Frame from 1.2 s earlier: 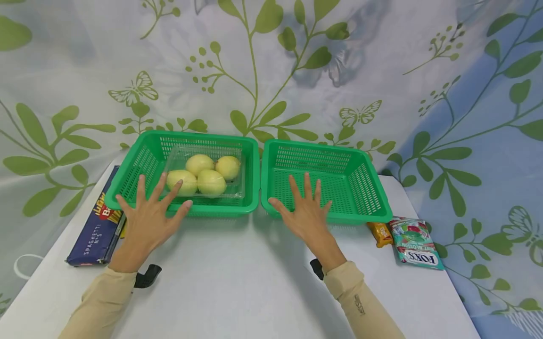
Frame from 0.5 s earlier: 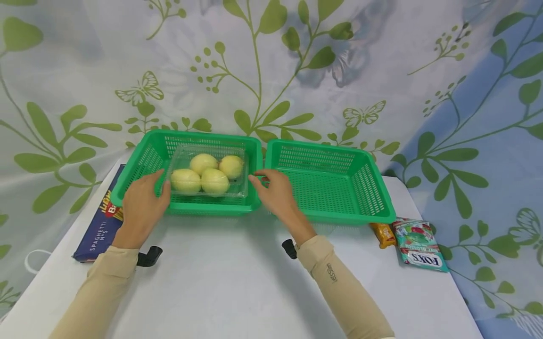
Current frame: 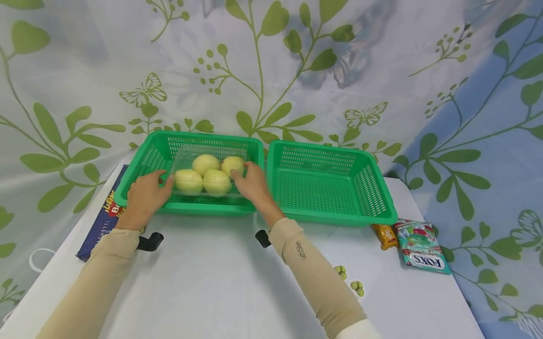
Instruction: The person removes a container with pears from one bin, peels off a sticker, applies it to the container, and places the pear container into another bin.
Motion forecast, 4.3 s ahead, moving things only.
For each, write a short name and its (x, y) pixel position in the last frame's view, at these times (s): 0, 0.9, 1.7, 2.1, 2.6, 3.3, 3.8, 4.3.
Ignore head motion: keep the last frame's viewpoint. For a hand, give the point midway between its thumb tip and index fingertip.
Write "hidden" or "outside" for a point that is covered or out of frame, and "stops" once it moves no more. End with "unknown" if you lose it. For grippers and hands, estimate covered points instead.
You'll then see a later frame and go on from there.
left hand: (171, 173) (168, 173) (173, 170) (173, 170) (169, 172) (161, 164) (162, 172) (162, 171)

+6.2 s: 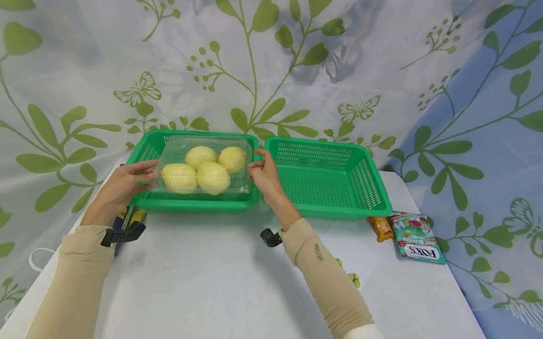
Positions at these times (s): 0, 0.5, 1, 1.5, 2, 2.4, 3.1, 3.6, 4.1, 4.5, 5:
clear plastic container of pears: (203, 166) (204, 167) (204, 168) (206, 166) (208, 169) (207, 170) (214, 176) (219, 183) (227, 196) (232, 206) (233, 216)
left hand: (160, 167) (161, 168) (160, 168) (161, 166) (160, 170) (159, 172) (162, 175) (167, 182) (175, 191) (180, 201) (182, 211)
right hand: (255, 159) (259, 158) (258, 161) (261, 161) (265, 162) (266, 164) (274, 169) (279, 176) (288, 189) (292, 198) (293, 205)

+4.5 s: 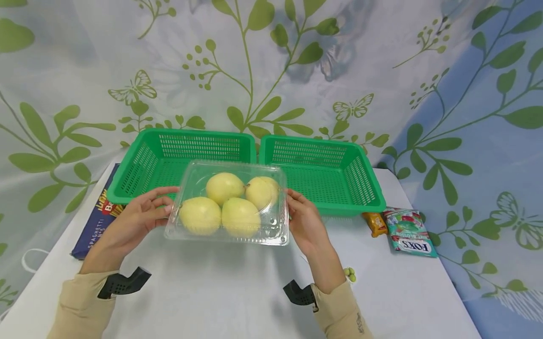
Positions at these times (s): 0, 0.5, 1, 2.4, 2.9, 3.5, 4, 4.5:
clear plastic container of pears: (230, 203) (231, 214) (236, 228) (240, 250) stops
left hand: (178, 199) (180, 209) (184, 225) (195, 246) (195, 247) (194, 247) (192, 257) (193, 260)
right hand: (289, 195) (290, 202) (294, 213) (293, 236) (291, 240) (292, 240) (293, 257) (293, 260)

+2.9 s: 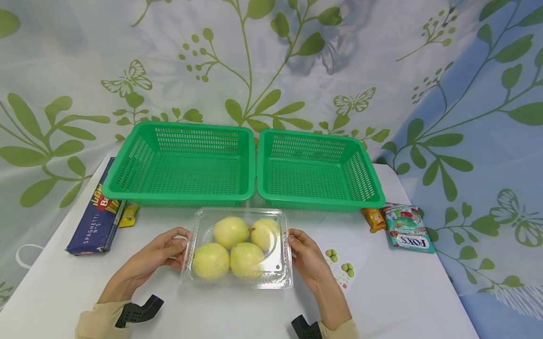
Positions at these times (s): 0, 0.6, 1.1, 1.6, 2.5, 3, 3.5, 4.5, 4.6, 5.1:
clear plastic container of pears: (238, 248) (238, 248) (239, 248) (239, 247) (240, 239) stops
left hand: (193, 244) (192, 244) (190, 254) (191, 257) (196, 246) stops
right hand: (290, 237) (291, 237) (292, 254) (292, 257) (292, 249) (294, 247) (317, 245) (334, 256) stops

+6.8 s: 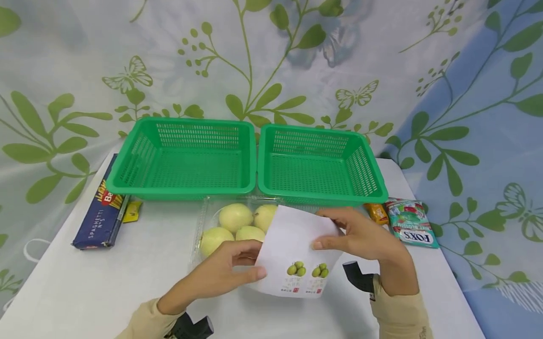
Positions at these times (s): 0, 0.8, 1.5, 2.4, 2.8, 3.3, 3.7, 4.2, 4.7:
white sticker backing sheet: (297, 251) (250, 216) (247, 213) (229, 212) (228, 212) (228, 210) (230, 211) (236, 212) (255, 193)
pear label sticker: (294, 276) (263, 241) (261, 238) hidden hidden hidden hidden hidden (275, 221)
left hand: (274, 259) (251, 228) (248, 226) (250, 229) (250, 231) (248, 231) (250, 233) (251, 233) (252, 219)
right hand: (311, 236) (257, 235) (255, 234) (262, 226) (264, 229) (263, 229) (265, 228) (268, 229) (287, 227)

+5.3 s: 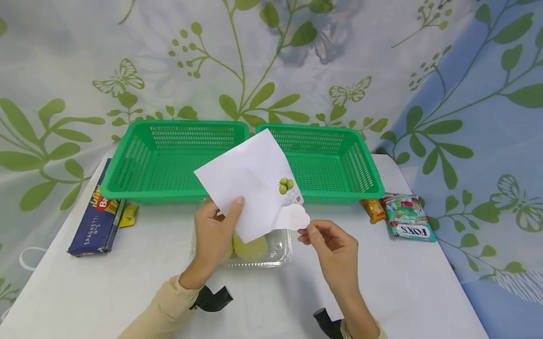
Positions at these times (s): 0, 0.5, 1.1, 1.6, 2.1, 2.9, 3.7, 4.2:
white sticker backing sheet: (250, 184) (280, 214) (322, 245) (334, 260) stops
pear label sticker: (293, 218) (338, 212) (360, 211) (353, 213) (302, 221) (260, 237) (242, 226) (243, 225)
left hand: (245, 199) (285, 223) (335, 242) (324, 221) (305, 223) (265, 228) (238, 229) (245, 236)
right hand: (312, 227) (359, 223) (380, 220) (368, 223) (317, 227) (271, 229) (252, 214) (250, 214)

